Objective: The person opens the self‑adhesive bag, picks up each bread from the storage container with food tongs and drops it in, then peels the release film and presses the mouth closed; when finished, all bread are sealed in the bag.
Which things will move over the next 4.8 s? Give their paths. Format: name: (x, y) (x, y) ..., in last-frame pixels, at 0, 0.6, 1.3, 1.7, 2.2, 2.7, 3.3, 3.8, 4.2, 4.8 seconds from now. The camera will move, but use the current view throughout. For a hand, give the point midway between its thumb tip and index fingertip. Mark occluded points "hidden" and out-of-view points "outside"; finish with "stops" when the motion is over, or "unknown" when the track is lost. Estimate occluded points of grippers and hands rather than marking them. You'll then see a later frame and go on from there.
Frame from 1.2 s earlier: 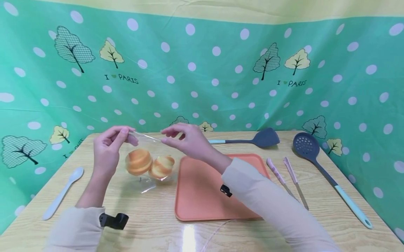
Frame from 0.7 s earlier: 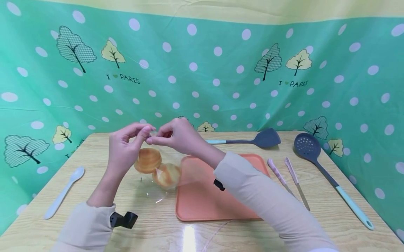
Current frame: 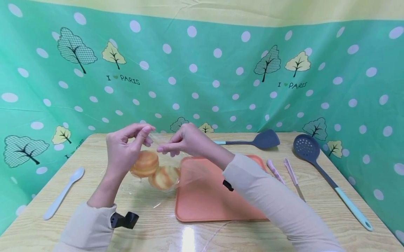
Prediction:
clear plastic bag with two bread rolls: (154, 169) (135, 158) (139, 160) (144, 163) (138, 182) (141, 182) (142, 180) (143, 180) (144, 182) hidden
left hand: (149, 129) (106, 117) (110, 120) (110, 128) (101, 146) (115, 145) (117, 144) (117, 147) (116, 151) unknown
right hand: (158, 154) (194, 174) (182, 149) (181, 154) (173, 171) (170, 162) (170, 156) (164, 161) (156, 184) unknown

